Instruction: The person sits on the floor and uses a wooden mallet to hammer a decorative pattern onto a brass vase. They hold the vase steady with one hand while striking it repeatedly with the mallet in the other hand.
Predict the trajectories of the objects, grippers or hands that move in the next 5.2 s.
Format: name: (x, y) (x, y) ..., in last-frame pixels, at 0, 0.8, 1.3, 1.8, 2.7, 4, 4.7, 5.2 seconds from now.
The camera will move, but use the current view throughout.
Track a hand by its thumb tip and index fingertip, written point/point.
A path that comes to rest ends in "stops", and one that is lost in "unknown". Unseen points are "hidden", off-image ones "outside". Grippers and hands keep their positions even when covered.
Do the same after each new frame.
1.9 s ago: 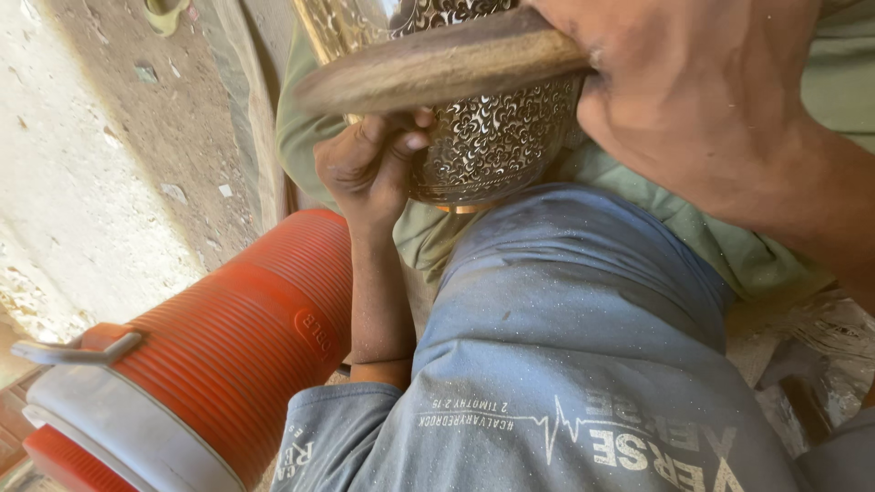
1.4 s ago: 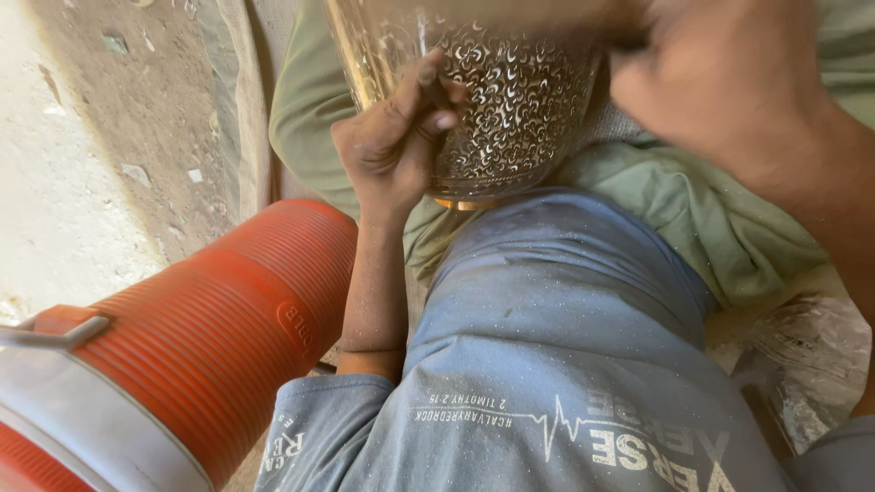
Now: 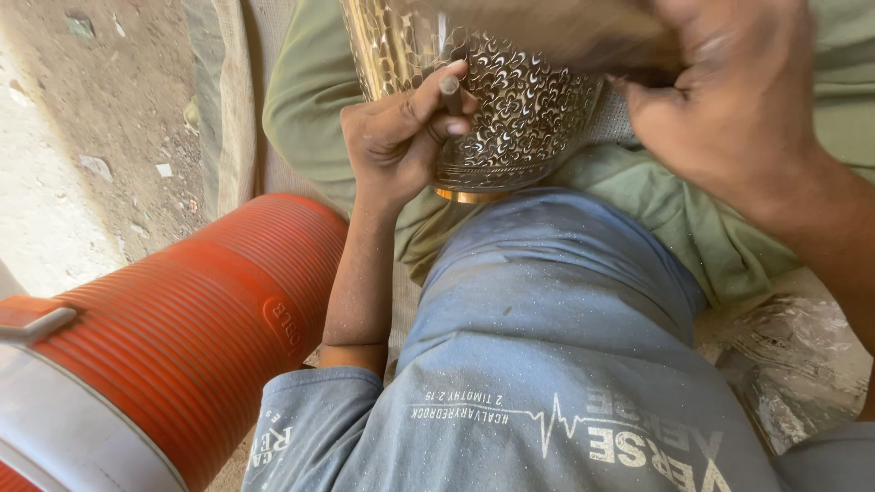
wooden mallet: (574, 30) (559, 56) (582, 54) (616, 24) outside outside (508, 21) outside
small metal chisel: (451, 96) (457, 99) (460, 97) (466, 86) (404, 90) (399, 92) (398, 88) (382, 81)
left hand: (464, 114)/(453, 77) (470, 113)/(467, 78) (463, 107)/(463, 79) (466, 101)/(463, 58) (412, 117)/(377, 64) (395, 117)/(373, 65) (390, 120)/(368, 69) (382, 117)/(343, 66)
right hand: (647, 65)/(613, 13) (679, 79)/(648, 22) (683, 78)/(657, 21) (705, 70)/(698, 46) (641, 28)/outside (611, 26)/outside (564, 45)/outside (614, 9)/outside

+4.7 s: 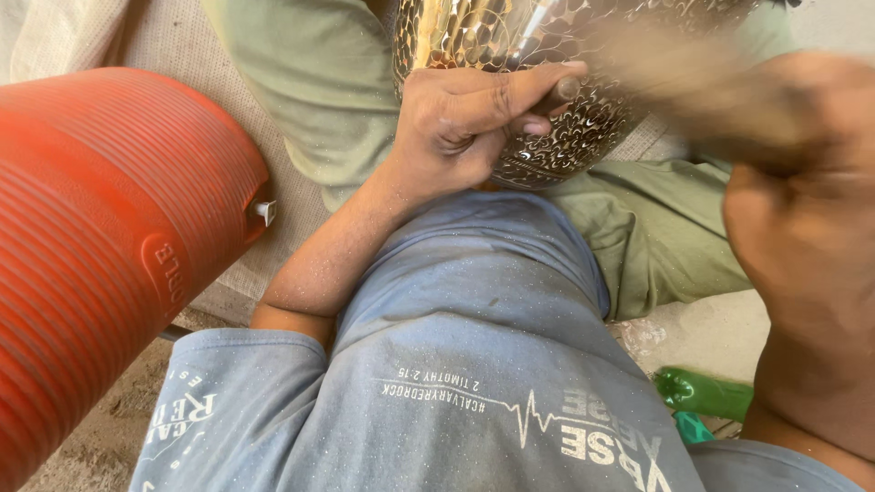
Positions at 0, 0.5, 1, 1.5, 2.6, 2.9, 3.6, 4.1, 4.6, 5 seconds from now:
wooden mallet: (711, 96) (697, 54) (807, 91) (801, 67) (788, 6) (605, 83) (681, 52) (605, 118) (590, 126) (625, 72)
small metal chisel: (559, 94) (573, 87) (566, 82) (480, 86) (501, 116) (504, 113) (510, 104) (491, 107) (473, 110) (459, 112)
left hand: (505, 112)/(564, 68) (511, 108)/(576, 64) (509, 107)/(561, 54) (499, 110)/(482, 48) (493, 128)/(490, 97) (492, 121)/(486, 87) (500, 124)/(492, 89) (493, 136)/(497, 109) (493, 128)/(493, 117) (487, 116)/(482, 81)
right hand: (741, 138)/(766, 81) (751, 117)/(780, 77) (746, 99)/(767, 53) (713, 143)/(752, 85) (746, 92)/(693, 40) (767, 67)/(717, 23) (796, 96)/(762, 43) (718, 166)/(726, 87) (770, 172)/(740, 92) (765, 153)/(749, 72)

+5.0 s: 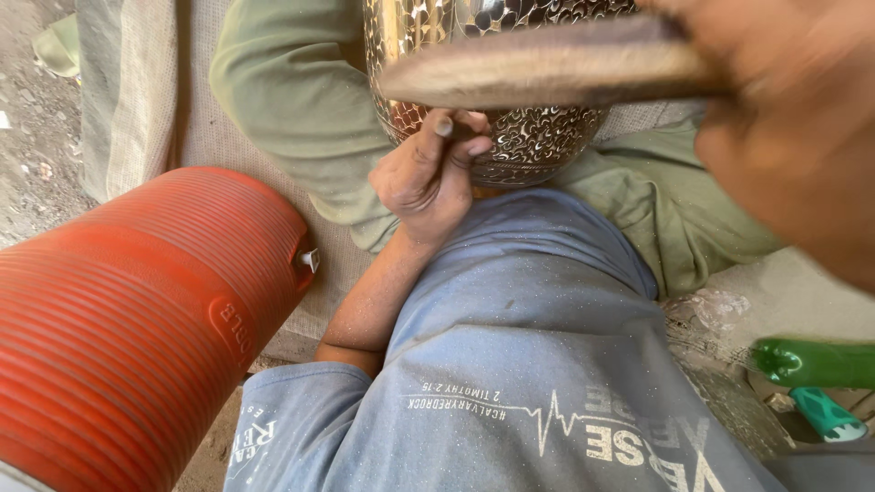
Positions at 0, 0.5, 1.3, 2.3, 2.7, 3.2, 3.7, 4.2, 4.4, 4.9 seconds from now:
wooden mallet: (567, 66) (560, 52) (695, 107) (588, 107) (583, 120) (562, 114) (574, 115) (559, 95) (617, 87) (696, 110)
small metal chisel: (443, 134) (440, 106) (484, 118) (470, 126) hidden hidden hidden hidden (499, 103) (511, 132)
left hand: (471, 131)/(452, 105) (459, 116)/(423, 72) (474, 126)/(496, 98) (472, 130)/(489, 112) (477, 132)/(488, 106) (470, 125)/(487, 107) (476, 122)/(495, 101) (476, 114)/(500, 87) (470, 117)/(513, 97) (482, 152)/(520, 120)
right hand: (716, 100)/(671, 37) (703, 97)/(683, 54) (612, 122)/(624, 72) (661, 123)/(637, 98) (667, 124)/(649, 93) (671, 142)/(649, 98) (668, 137)/(648, 104) (648, 125)/(650, 79) (649, 132)/(672, 86) (621, 145)/(677, 92)

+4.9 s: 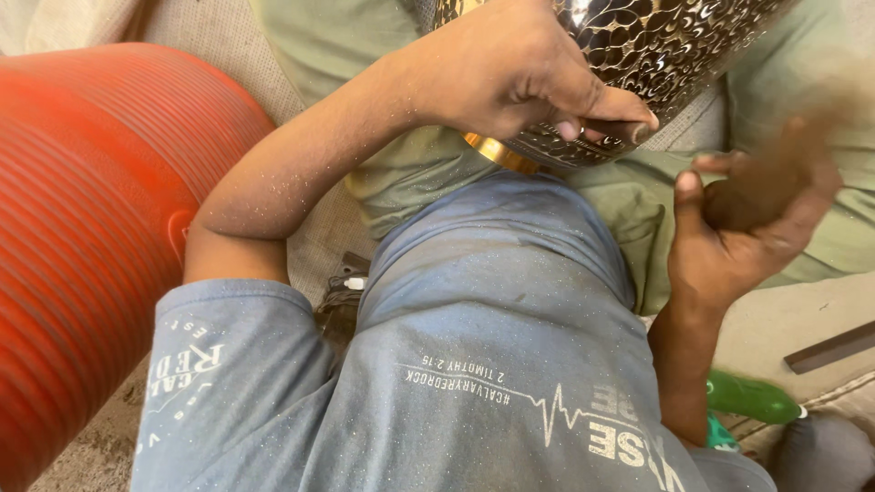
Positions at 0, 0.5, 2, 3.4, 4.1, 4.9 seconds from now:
wooden mallet: (779, 164) (756, 125) (760, 153) (687, 123) (751, 146) (755, 140)
small metal chisel: (619, 131) (633, 136) (642, 129) (614, 75) (591, 110) (587, 116)
left hand: (572, 144)/(641, 122) (578, 134)/(663, 127) (563, 109)/(661, 115) (598, 116)/(655, 66) (564, 114)/(622, 98) (571, 124)/(609, 113)
right hand: (684, 177)/(772, 141) (659, 187)/(699, 157) (687, 193)/(761, 163) (661, 185)/(714, 172) (730, 172)/(749, 139) (719, 177)/(752, 148)

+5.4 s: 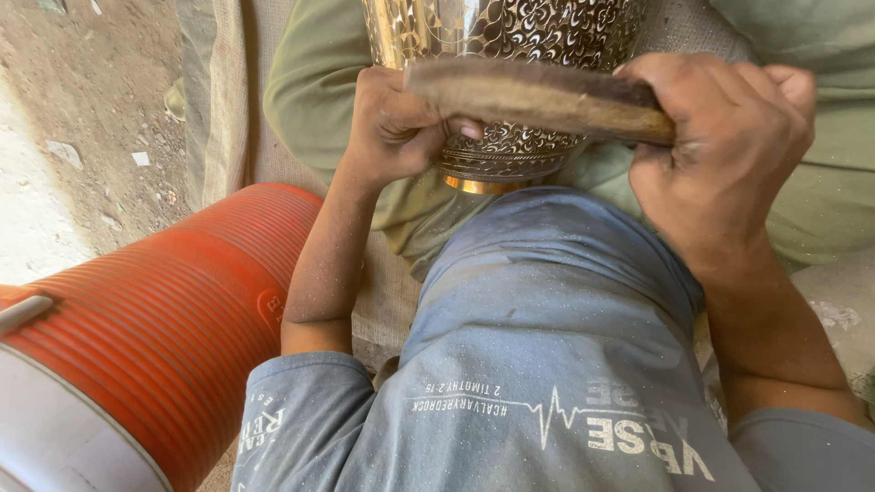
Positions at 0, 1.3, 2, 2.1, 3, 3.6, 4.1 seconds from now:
wooden mallet: (544, 100) (622, 48) (680, 67) (590, 81) (664, 76) (598, 87) (675, 74)
small metal chisel: hidden (497, 88) (510, 91) (498, 102) (509, 91) (497, 98) (515, 85)
left hand: (473, 115)/(488, 108) (481, 103)/(502, 62) (471, 98)/(516, 66) (471, 93)/(519, 67) (469, 97)/(519, 65) (480, 91)/(523, 66) (487, 95)/(528, 64)
right hand: (639, 112)/(626, 82) (706, 111)/(682, 56) (670, 97)/(687, 66) (669, 109)/(689, 68) (659, 116)/(679, 72) (676, 111)/(678, 74) (678, 121)/(683, 106)

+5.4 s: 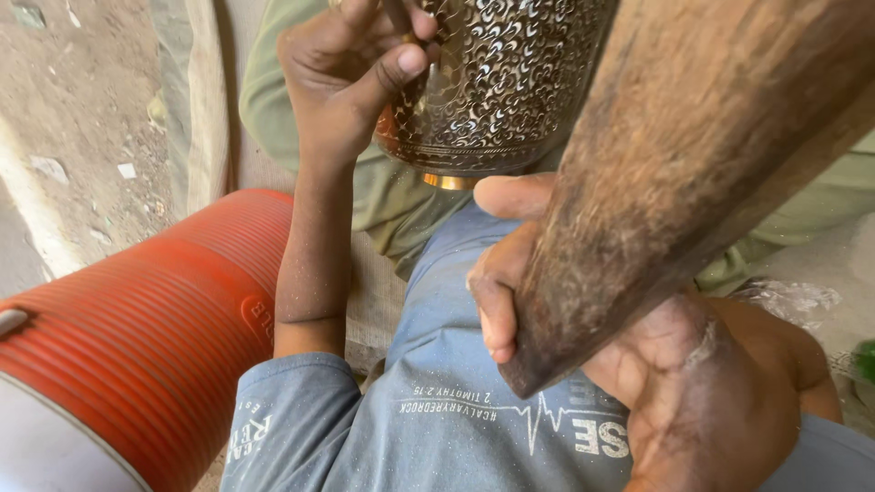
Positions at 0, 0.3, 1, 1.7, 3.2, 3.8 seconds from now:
wooden mallet: (690, 171) (724, 80) (678, 23) (567, 54) (639, 20) outside
small metal chisel: (399, 16) (452, 16) (495, 47) (482, 59) (497, 38) (519, 26)
engraved brass vase: (485, 75) (505, 50) stops
left hand: (415, 54)/outside (461, 63)/(456, 1) (475, 72)/(508, 18) (469, 65)/(509, 24) (469, 59)/(510, 9) (483, 56)/outside
right hand: outside/(548, 254) (571, 198)/(686, 53) (625, 69)/(655, 15) (639, 94)/(660, 56) (653, 67)/(671, 44) (630, 44)/(654, 10)

